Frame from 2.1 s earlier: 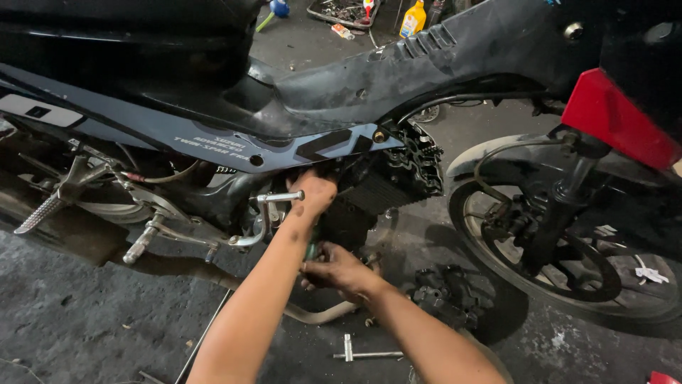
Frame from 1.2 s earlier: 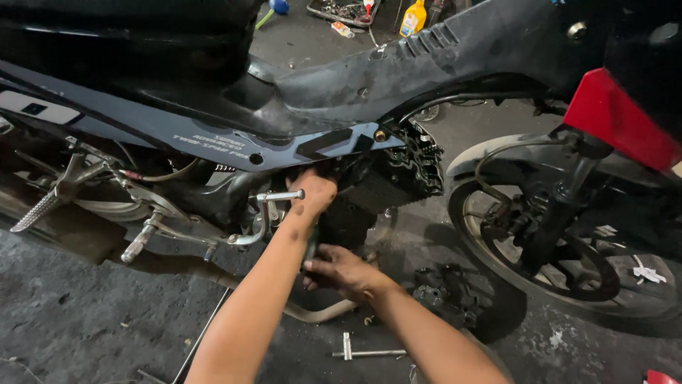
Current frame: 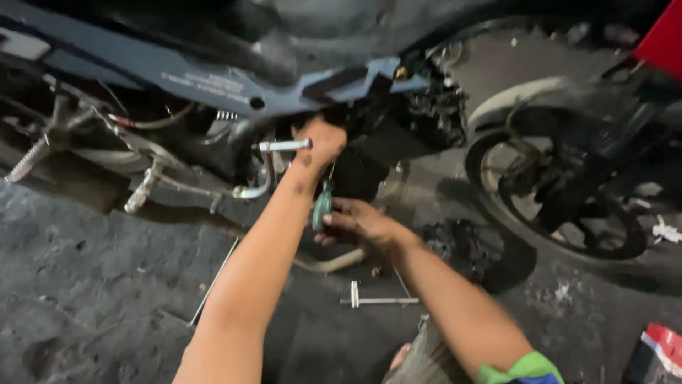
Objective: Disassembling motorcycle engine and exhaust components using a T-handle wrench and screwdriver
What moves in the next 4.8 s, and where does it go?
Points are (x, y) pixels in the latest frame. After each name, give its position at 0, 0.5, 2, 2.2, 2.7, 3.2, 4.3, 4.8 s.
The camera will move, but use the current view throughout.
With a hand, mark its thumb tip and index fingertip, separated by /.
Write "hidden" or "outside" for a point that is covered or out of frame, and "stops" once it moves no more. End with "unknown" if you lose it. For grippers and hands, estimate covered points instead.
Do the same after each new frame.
green-handled screwdriver: (326, 192) (333, 184) (333, 187) (333, 196) (338, 196) (339, 193) (362, 168) (358, 167)
left hand: (328, 130)/(326, 139) (336, 124)/(329, 126) (333, 132)/(325, 124) (342, 122)/(333, 117) (340, 113)/(330, 119) (329, 135)/(314, 119) (319, 137)/(310, 112) (326, 140)/(314, 111)
right hand: (322, 218)/(318, 211) (323, 212)/(322, 204) (315, 216)/(326, 207) (318, 225)/(328, 213) (317, 240)/(328, 220) (316, 231)/(331, 211) (358, 200)/(357, 192) (349, 190)/(356, 164)

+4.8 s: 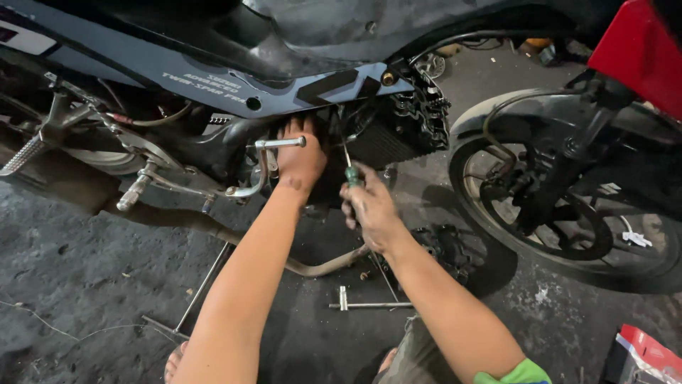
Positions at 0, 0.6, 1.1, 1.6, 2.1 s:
green-handled screwdriver: (351, 171) (353, 156) (347, 161) (338, 141) (346, 152)
left hand: (318, 149)/(307, 122) (317, 147)/(306, 120) (325, 150)/(310, 124) (325, 153)/(318, 126) (329, 151)/(318, 131)
right hand: (342, 192)/(348, 169) (348, 176)/(353, 148) (342, 177)/(347, 157) (339, 161)/(341, 136) (350, 171)/(352, 155)

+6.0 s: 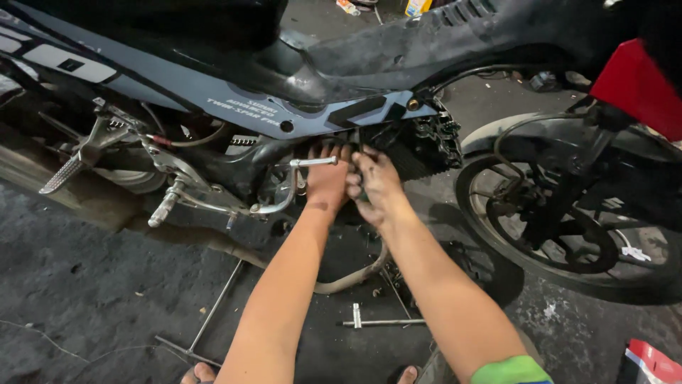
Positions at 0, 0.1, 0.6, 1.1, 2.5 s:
green-handled screwdriver: (360, 156) (366, 160) (369, 163) (384, 209) (391, 231)
left hand: (350, 172)/(347, 145) (351, 170)/(347, 145) (342, 173)/(330, 146) (344, 164)/(328, 142) (362, 164)/(347, 166)
right hand: (355, 154)/(362, 148) (359, 161)/(365, 152) (365, 176)/(370, 159) (380, 218)/(380, 206) (393, 250)/(397, 248)

